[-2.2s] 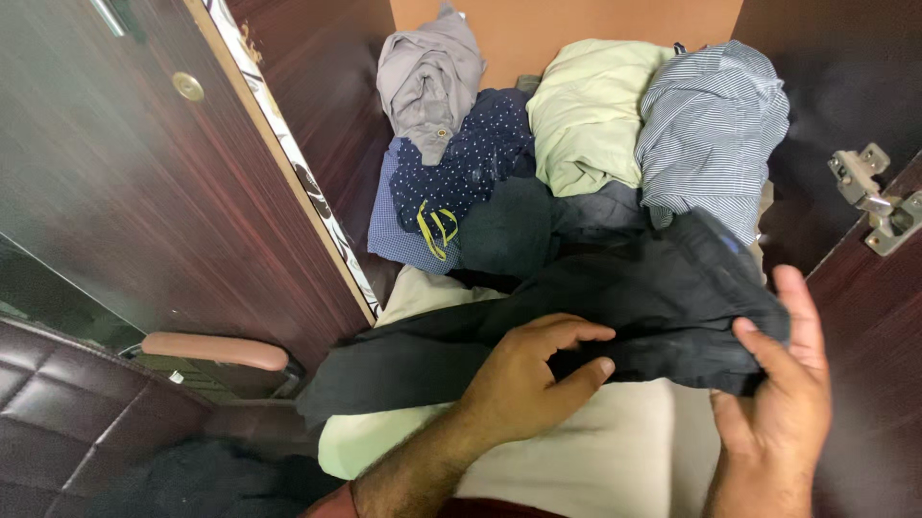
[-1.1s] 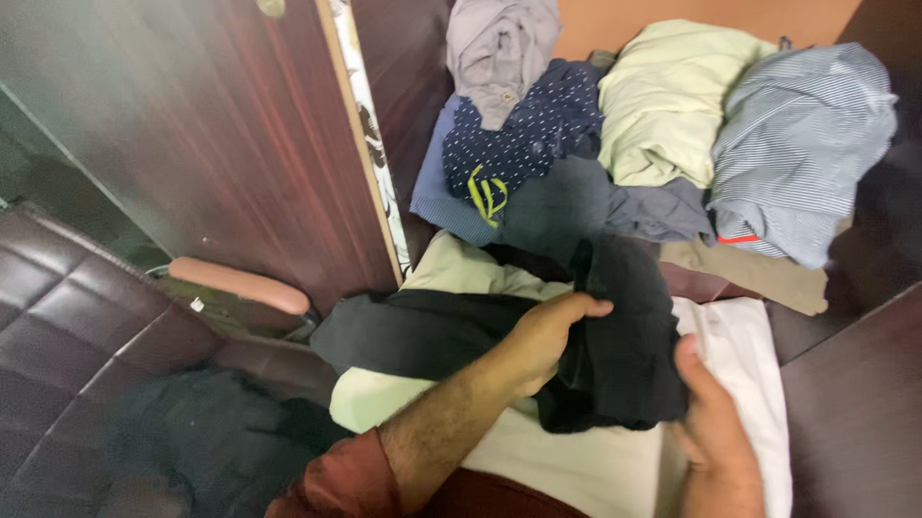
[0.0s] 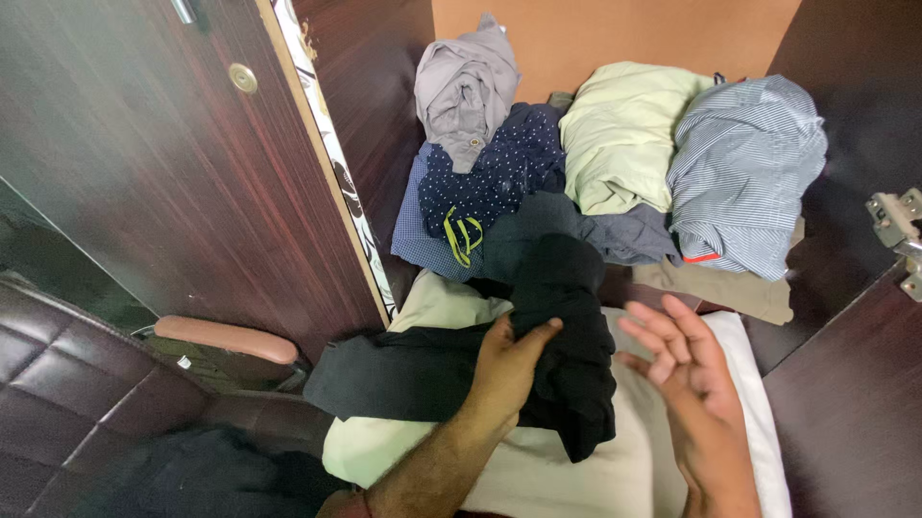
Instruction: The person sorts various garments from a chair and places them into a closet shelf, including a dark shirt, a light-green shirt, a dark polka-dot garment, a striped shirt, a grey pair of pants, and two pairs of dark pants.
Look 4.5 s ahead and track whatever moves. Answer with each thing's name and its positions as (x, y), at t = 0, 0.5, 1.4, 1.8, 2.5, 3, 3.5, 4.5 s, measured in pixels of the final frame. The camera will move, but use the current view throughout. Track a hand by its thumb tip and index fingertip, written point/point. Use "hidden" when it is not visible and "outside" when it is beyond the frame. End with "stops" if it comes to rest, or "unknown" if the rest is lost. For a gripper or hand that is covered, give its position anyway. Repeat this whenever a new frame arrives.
black drawstring pants: (559, 345) (575, 343) (563, 362) (582, 369) (600, 342) (545, 339) (572, 289) (538, 93)
left hand: (554, 322)/(559, 309) (559, 341)/(570, 331) (542, 339)/(542, 316) (535, 346)/(551, 311) (564, 355)/(536, 324) (517, 335)/(512, 319) (516, 240)/(509, 247) (533, 123)/(488, 93)
right hand: (656, 361)/(667, 297) (621, 357)/(620, 314) (641, 346)/(639, 316) (641, 341)/(600, 336) (596, 367)/(630, 311) (611, 350)/(625, 307) (623, 296)/(637, 249) (547, 106)/(581, 96)

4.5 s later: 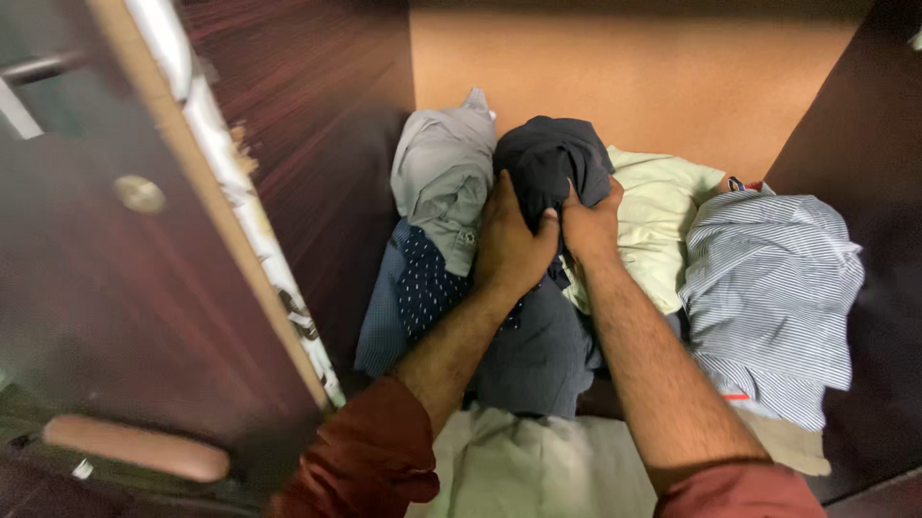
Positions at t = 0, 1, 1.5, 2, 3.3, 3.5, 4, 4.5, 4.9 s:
black drawstring pants: (552, 165) (596, 183) stops
left hand: (551, 211)/(501, 172) (214, 497)/(219, 443) outside outside outside outside outside outside/(650, 515) outside/(559, 486)
right hand: (566, 187)/(603, 177) (228, 478)/(224, 431) outside outside outside/(800, 478) outside outside outside/(752, 488) outside/(642, 482)

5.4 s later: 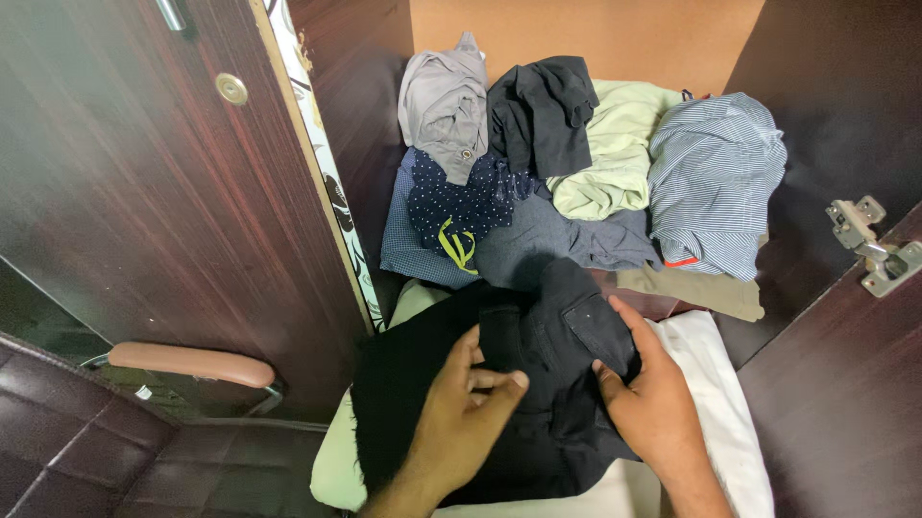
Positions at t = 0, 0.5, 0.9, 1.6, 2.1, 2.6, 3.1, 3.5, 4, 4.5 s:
black jeans: (533, 388) (502, 372) (520, 388) (560, 381) (528, 370) (536, 373) (603, 346) (696, 79) (644, 83) (639, 89)
left hand: (519, 378)/(479, 330) (552, 390)/(523, 351) (517, 361)/(520, 350) (495, 361)/(490, 352) (533, 394)/(458, 322) (461, 349)/(468, 344) (506, 300)/(503, 303) (618, 57)/(598, 59) (604, 71)/(580, 62) (602, 71)/(572, 71)
right hand: (593, 368)/(609, 302) (561, 402)/(568, 318) (577, 392)/(567, 343) (608, 365)/(607, 321) (570, 421)/(564, 342) (594, 368)/(618, 331) (657, 341)/(654, 317) (749, 65)/(722, 81) (676, 77)/(660, 101) (711, 59)/(676, 81)

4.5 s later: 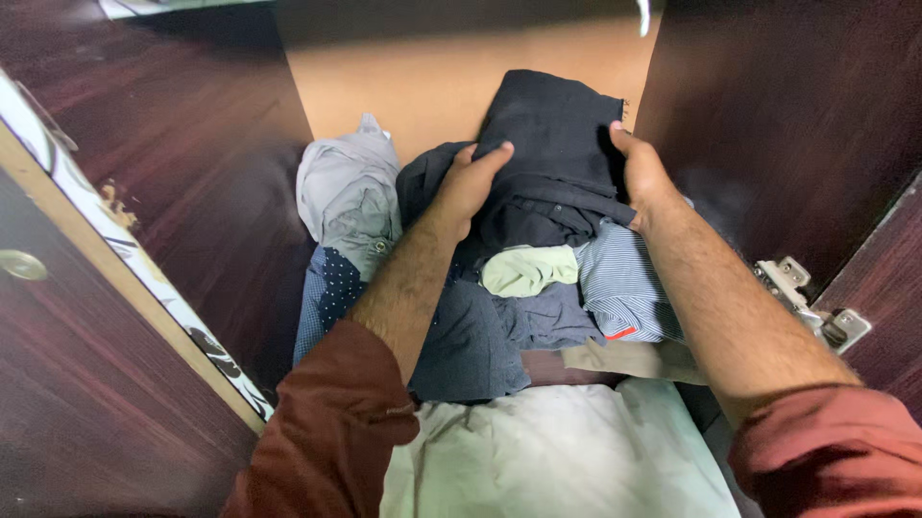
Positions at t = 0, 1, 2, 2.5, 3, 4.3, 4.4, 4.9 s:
black jeans: (550, 158) (519, 409) outside outside (411, 514) (448, 493) (508, 480) (466, 427)
left hand: (508, 147)/(487, 145) (462, 458)/(424, 372) outside/(421, 456) outside/(365, 469) outside/(189, 495) (446, 461)/(451, 426) (320, 429)/(337, 400) (260, 338)/(278, 323)
right hand: (614, 124)/(589, 145) (577, 430)/(616, 348) outside/(546, 451) outside/(425, 489) outside/(451, 503) (617, 488)/(619, 420) (754, 463)/(768, 425) (675, 295)/(656, 275)

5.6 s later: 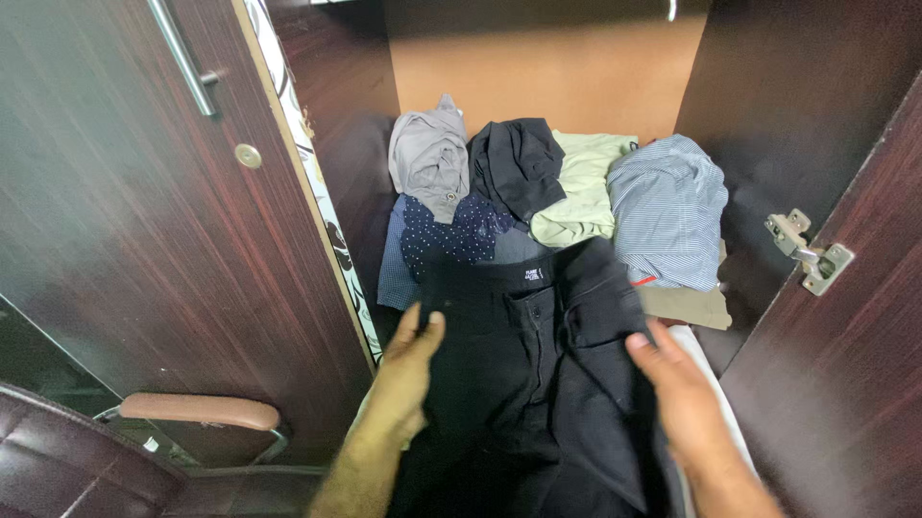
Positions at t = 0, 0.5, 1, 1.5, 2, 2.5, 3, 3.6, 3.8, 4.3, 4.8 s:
black jeans: (526, 388) (514, 377) (514, 354) (464, 356) (342, 381) outside outside outside outside outside hidden
left hand: (434, 321)/(422, 312) (520, 375)/(503, 332) (455, 347)/(458, 311) (444, 408)/(394, 350) (279, 424)/(254, 376) outside outside outside outside (312, 377)/(286, 340) (494, 233)/(473, 196)
right hand: (642, 340)/(633, 318) (524, 447)/(535, 361) (586, 364)/(554, 336) (507, 336)/(513, 298) (381, 343)/(384, 294) (182, 483)/(152, 421) outside outside outside (313, 359)/(299, 334) (511, 237)/(506, 211)

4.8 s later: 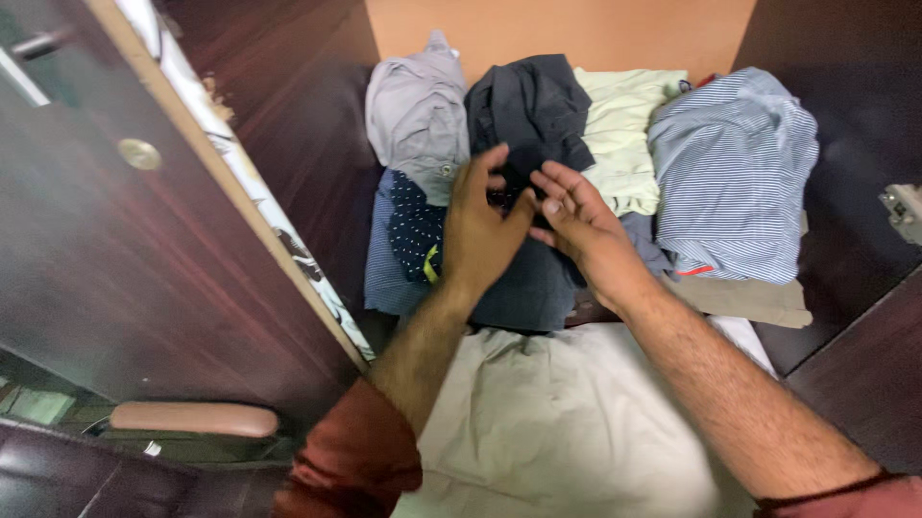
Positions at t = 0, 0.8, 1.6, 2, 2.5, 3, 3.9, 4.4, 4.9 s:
black drawstring pants: (529, 112) (532, 134) (522, 179) (485, 197) (510, 232) (538, 286) (531, 353) (548, 342) (557, 344)
left hand: (527, 199)/(502, 151) (534, 201)/(532, 187) (516, 267)/(487, 237) (476, 264)/(454, 255) (455, 263)/(420, 235) (402, 347)/(416, 336) (496, 298)/(502, 281) (519, 342)/(511, 294) (528, 357)/(527, 317)
right hand: (550, 206)/(542, 170) (620, 186)/(559, 188) (556, 353)/(530, 338) (504, 247)/(542, 169) (548, 244)/(548, 206) (670, 228)/(637, 224) (603, 336)/(618, 286) (626, 333)/(623, 298) (680, 333)/(644, 317)

